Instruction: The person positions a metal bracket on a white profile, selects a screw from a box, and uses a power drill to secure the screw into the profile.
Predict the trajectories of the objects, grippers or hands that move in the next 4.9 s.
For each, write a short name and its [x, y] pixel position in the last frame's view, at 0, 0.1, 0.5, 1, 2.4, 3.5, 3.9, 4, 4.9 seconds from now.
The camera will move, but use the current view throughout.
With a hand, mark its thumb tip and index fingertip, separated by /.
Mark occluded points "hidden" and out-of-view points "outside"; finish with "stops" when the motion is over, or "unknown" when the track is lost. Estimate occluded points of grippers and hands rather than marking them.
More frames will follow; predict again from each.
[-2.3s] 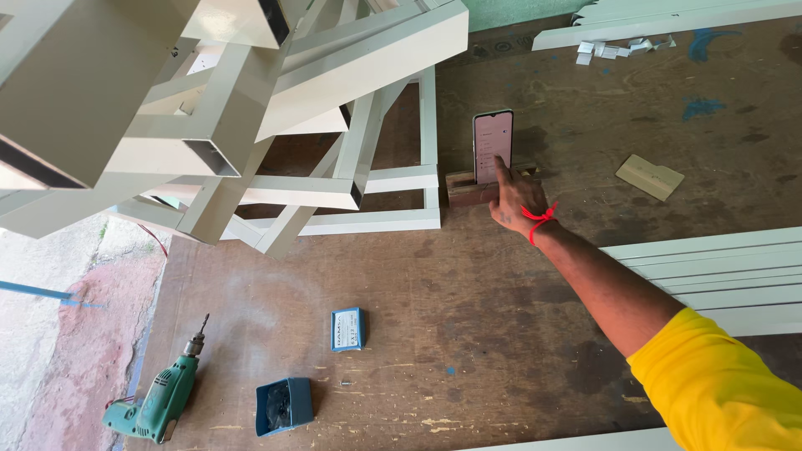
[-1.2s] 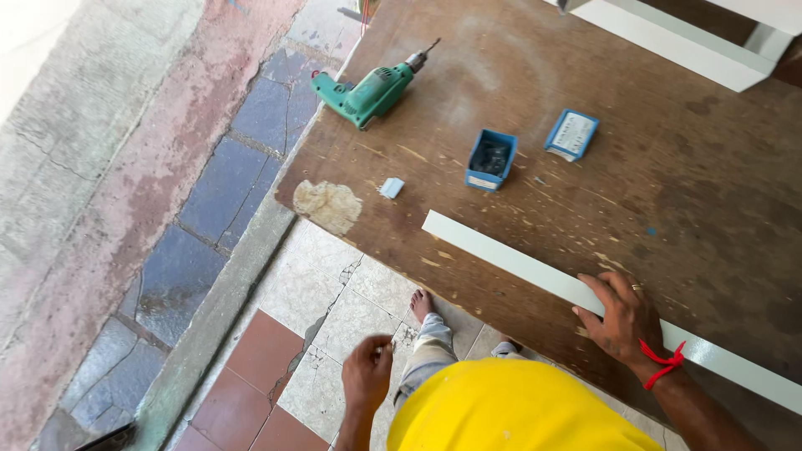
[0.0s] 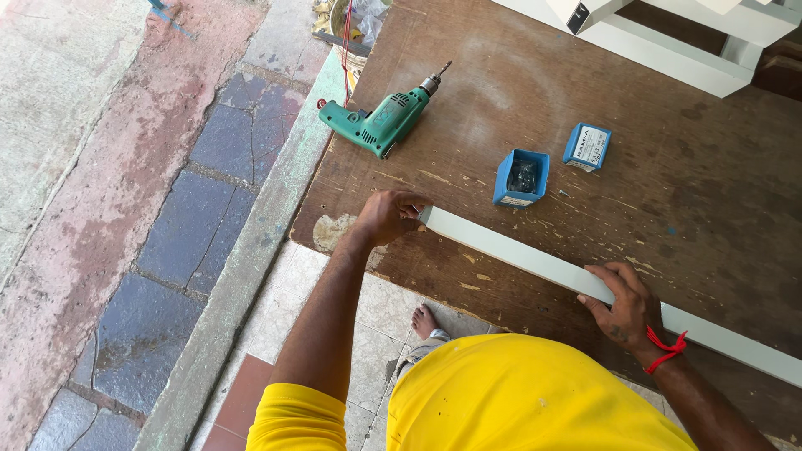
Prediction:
long white metal profile: [620, 298] [620, 298] [621, 299] [622, 299] [611, 302] [657, 299] stops
left hand: [421, 223]/[431, 201] [420, 223]/[431, 201] [421, 223]/[432, 201] [421, 223]/[431, 202] [420, 222]/[429, 198] [400, 206]/[397, 201] [445, 234]/[446, 231] [459, 234]/[460, 230] [497, 204]/[513, 151]
right hand: [581, 298]/[589, 269] [581, 299]/[589, 269] [582, 301]/[589, 271] [579, 301]/[587, 270] [520, 277]/[517, 244] [521, 232]/[516, 215] [511, 208]/[513, 195] stops

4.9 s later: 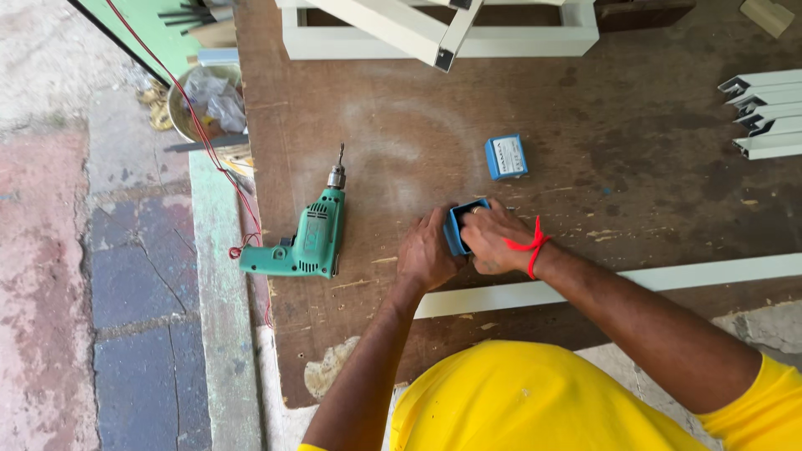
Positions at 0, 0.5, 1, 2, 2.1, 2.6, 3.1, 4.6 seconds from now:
green power drill: [315, 237] [315, 237] [315, 237] [315, 237] [315, 237] [315, 237] [314, 251] [783, 394]
open blue screw box: [465, 227] [469, 223] [468, 237] [458, 217] [450, 205] [438, 199] stops
handful of small screws: hidden hidden hidden [459, 212] [459, 192] [466, 198] [469, 216] [469, 216]
left hand: [464, 259]/[454, 203] [462, 257]/[454, 200] [474, 237]/[466, 212] [464, 252]/[447, 191] [457, 237]/[436, 180] [395, 216]/[378, 167] [336, 248]/[305, 227] [468, 225]/[460, 225]
right hand: [479, 255]/[477, 241] [487, 261]/[480, 245] [506, 242]/[466, 232] [465, 213]/[458, 203] [462, 194]/[459, 184] [472, 204]/[467, 200] [499, 234]/[500, 223] outside/[729, 347]

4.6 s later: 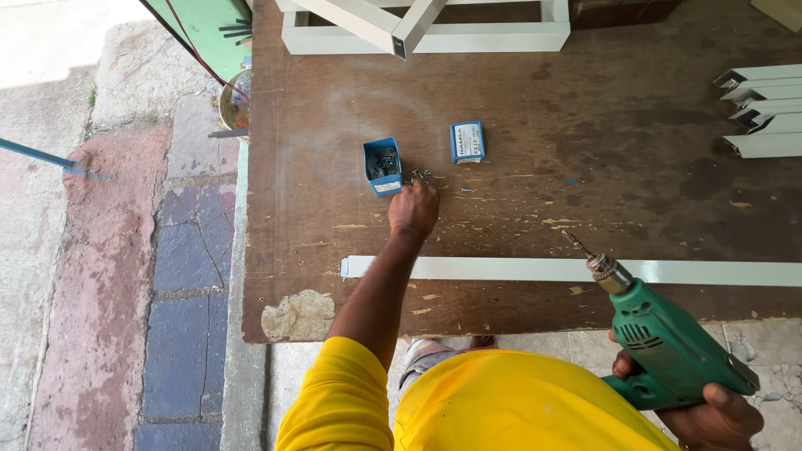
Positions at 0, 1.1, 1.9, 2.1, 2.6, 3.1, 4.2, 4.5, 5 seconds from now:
green power drill: [670, 351] [495, 318] [450, 306] [446, 302] [392, 284] [372, 273] [357, 260] [365, 262] [367, 263]
long white metal profile: [576, 269] [576, 269] [568, 273] [574, 275] [587, 272] [577, 272] [544, 273] stops
small metal bracket: [345, 267] [345, 267] [354, 267] [363, 269] [368, 270] [362, 269] stops
small metal screw: hidden [387, 262] [396, 251] [394, 252] [380, 263] [370, 264] stops
left hand: [430, 198]/[425, 199] [346, 272]/[356, 268] [360, 288]/[352, 242] [366, 285]/[365, 249] [370, 284]/[370, 252] [364, 283]/[364, 252] stops
right hand: [709, 384]/[645, 317] [537, 355]/[518, 281] [475, 342]/[481, 275] [469, 337]/[479, 274] [416, 323]/[421, 262] [389, 310]/[402, 255] [368, 294]/[376, 244] [375, 297]/[383, 248] [380, 297]/[384, 247]

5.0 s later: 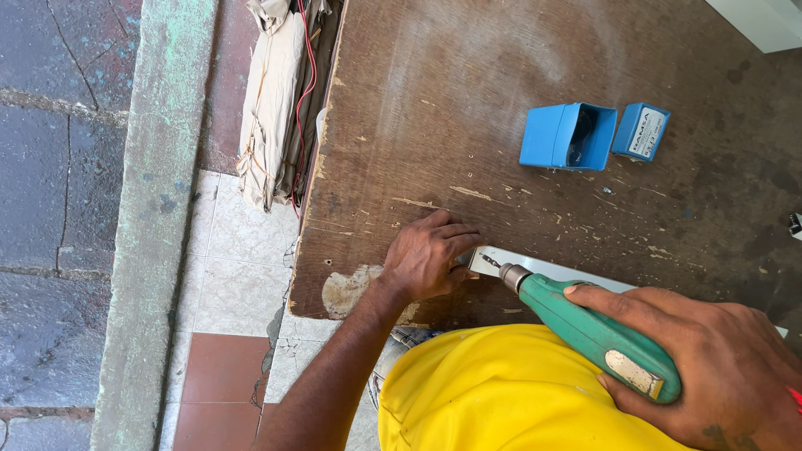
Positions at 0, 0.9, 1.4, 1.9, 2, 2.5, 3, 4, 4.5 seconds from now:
green power drill: [589, 331] [580, 326] [574, 315] [666, 333] [663, 344] [684, 367] [681, 366] [612, 357] [602, 350]
long white metal profile: [614, 286] [598, 283] [534, 261] [617, 275] [650, 287] [650, 287] [650, 287] [626, 293] [639, 298]
small metal bracket: [466, 258] [466, 260] [464, 257] [458, 252] [459, 256] [461, 244] stops
left hand: [474, 277]/[483, 239] [474, 278]/[482, 241] [468, 275]/[480, 237] [462, 271]/[478, 231] [470, 279]/[483, 229] [589, 191]/[590, 175] [568, 227]/[569, 211] [465, 273]/[477, 223] [463, 264]/[476, 227]
right hand: [606, 383]/[576, 288] [598, 379]/[561, 285] [592, 367]/[563, 277] [658, 382]/[666, 306] [659, 388]/[673, 322] [678, 402]/[693, 351] [682, 412]/[690, 346] [619, 408]/[621, 329] [607, 401]/[607, 316]

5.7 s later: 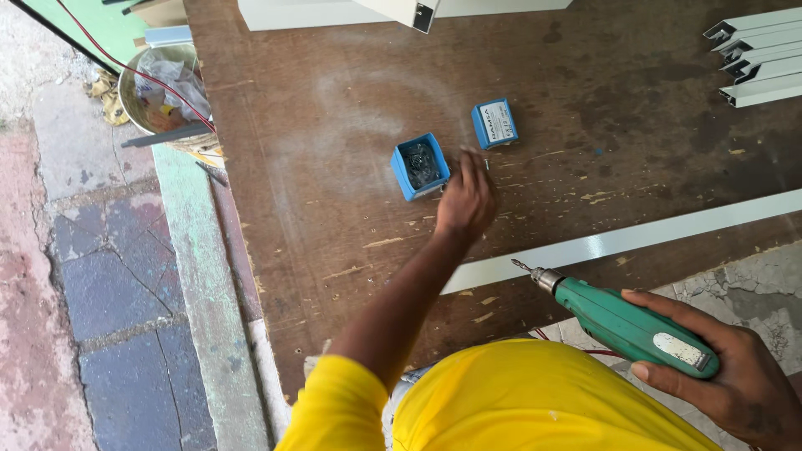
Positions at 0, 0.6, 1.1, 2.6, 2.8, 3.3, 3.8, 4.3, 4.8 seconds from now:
green power drill: [624, 326] [620, 316] [622, 323] [541, 346] [517, 345] [501, 336] [473, 334] [485, 329] [477, 328]
long white metal profile: [614, 242] [614, 242] [614, 242] [554, 282] [562, 274] [566, 265] [552, 262] stops
small metal bracket: hidden [388, 284] [388, 284] [399, 298] [406, 293] stops
left hand: [486, 192]/[476, 168] [478, 184]/[467, 172] [467, 197]/[471, 186] [416, 323]/[389, 279] [418, 307]/[404, 271] stops
right hand: [641, 368]/[638, 303] [634, 360]/[630, 296] [637, 372]/[631, 301] [556, 394]/[539, 313] [525, 392]/[511, 309] [517, 384]/[494, 303] [492, 383]/[459, 301] [505, 371]/[465, 297] [501, 372]/[455, 296]

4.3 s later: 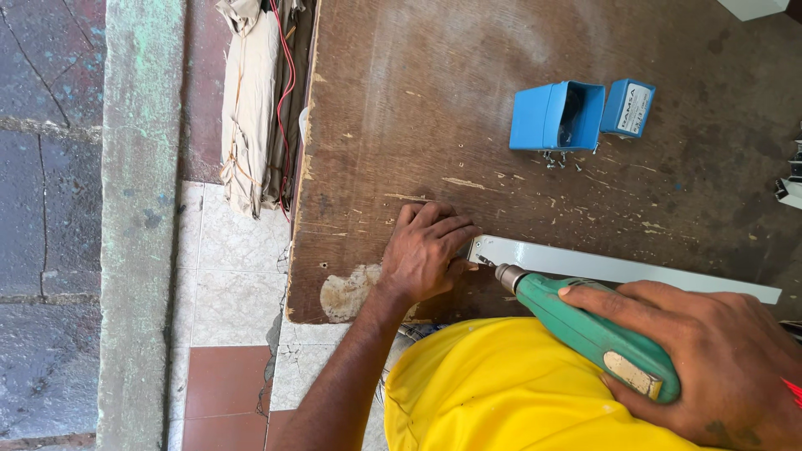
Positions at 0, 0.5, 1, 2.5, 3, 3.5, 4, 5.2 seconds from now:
green power drill: [589, 331] [584, 328] [630, 326] [690, 194] [707, 173] [658, 224] [368, 159] [425, 143]
long white metal profile: [623, 271] [620, 273] [605, 265] [649, 291] [638, 274] [696, 299] [680, 294] [715, 282]
left hand: [463, 263]/[476, 225] [464, 263]/[475, 228] [466, 266]/[474, 225] [508, 277]/[493, 240] [519, 254]/[496, 244] [558, 282]/[529, 243] [411, 182]/[312, 116] [417, 181]/[372, 144]
right hand: [608, 381]/[567, 289] [606, 382]/[559, 285] [652, 374]/[618, 286] [647, 240]/[676, 220] [700, 234]/[682, 228] [685, 317]/[639, 255] [583, 264]/[583, 223] [619, 275]/[644, 242]

